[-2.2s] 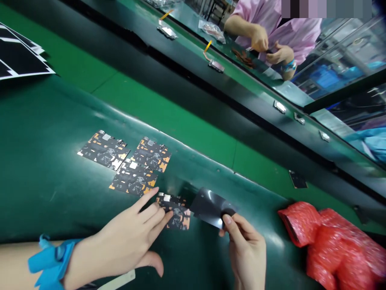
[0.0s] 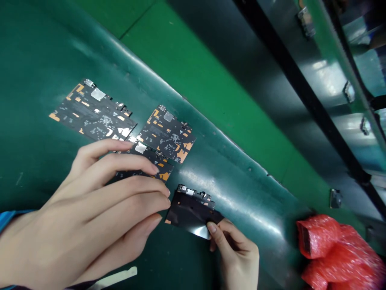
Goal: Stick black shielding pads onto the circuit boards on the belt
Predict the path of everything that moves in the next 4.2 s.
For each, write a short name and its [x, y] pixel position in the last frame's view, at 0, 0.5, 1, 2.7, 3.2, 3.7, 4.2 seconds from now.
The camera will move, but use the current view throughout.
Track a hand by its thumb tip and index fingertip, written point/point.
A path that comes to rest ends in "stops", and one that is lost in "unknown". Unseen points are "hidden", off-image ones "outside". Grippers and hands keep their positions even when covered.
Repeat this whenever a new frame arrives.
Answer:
black circuit board: [169, 134] [169, 134] [169, 134] [169, 134] [170, 145] [194, 170] [194, 170]
black shielding pad: [193, 216] [193, 214] [216, 230] hidden hidden hidden hidden
right hand: [209, 222]/[209, 240] [209, 221]/[208, 239] [238, 238]/[242, 226] unknown

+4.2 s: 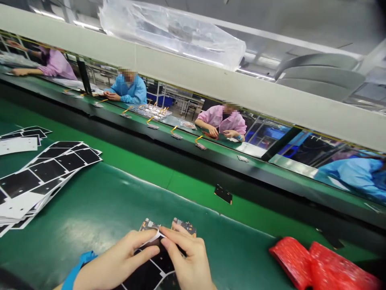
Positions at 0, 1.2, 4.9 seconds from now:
black shielding pad: [160, 252] [171, 239] [189, 245]
black shielding pad: [144, 275] [135, 273] hidden
white backing sheet with black pads: [147, 267] [138, 265] hidden
left hand: [158, 249]/[163, 250] [159, 246]/[173, 252] unknown
right hand: [163, 240]/[157, 230] [185, 255]/[172, 261] [197, 239]/[201, 253]

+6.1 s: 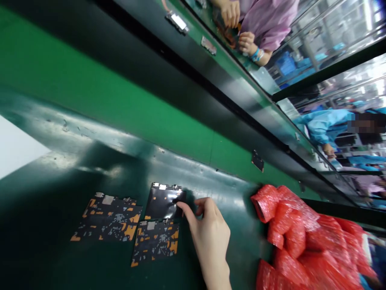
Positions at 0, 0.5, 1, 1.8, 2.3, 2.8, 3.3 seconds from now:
black shielding pad: hidden hidden [105, 235] [153, 286] outside [277, 283] hidden
white backing sheet with black pads: hidden hidden [74, 262] outside hidden [111, 233] hidden
right hand: [184, 203]/[194, 202] [149, 216]/[175, 178] unknown

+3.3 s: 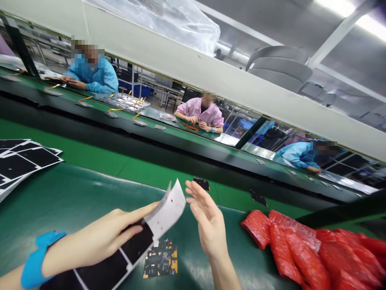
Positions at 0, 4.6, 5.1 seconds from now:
black circuit board: [160, 259] [162, 244] [182, 195]
black shielding pad: hidden [162, 247] [182, 195]
right hand: [191, 205]/[191, 185] outside/[170, 243] [174, 208]/[185, 194]

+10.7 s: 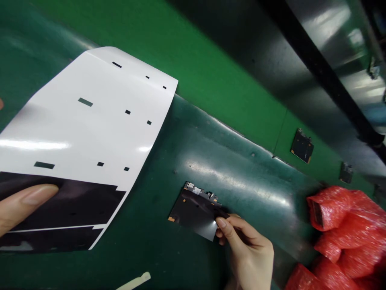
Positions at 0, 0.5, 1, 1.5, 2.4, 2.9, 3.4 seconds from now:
black circuit board: [194, 209] [194, 209] [194, 209] [202, 213] [203, 213] [206, 214] [216, 214]
black shielding pad: [197, 214] [197, 213] [202, 217] [204, 217] [202, 216] [202, 216] [204, 212]

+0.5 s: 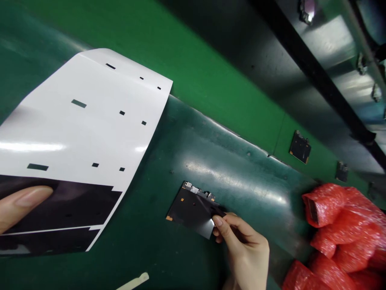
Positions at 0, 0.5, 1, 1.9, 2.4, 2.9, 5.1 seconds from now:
black circuit board: [191, 208] [191, 208] [198, 212] [199, 212] [202, 212] [211, 213] hidden

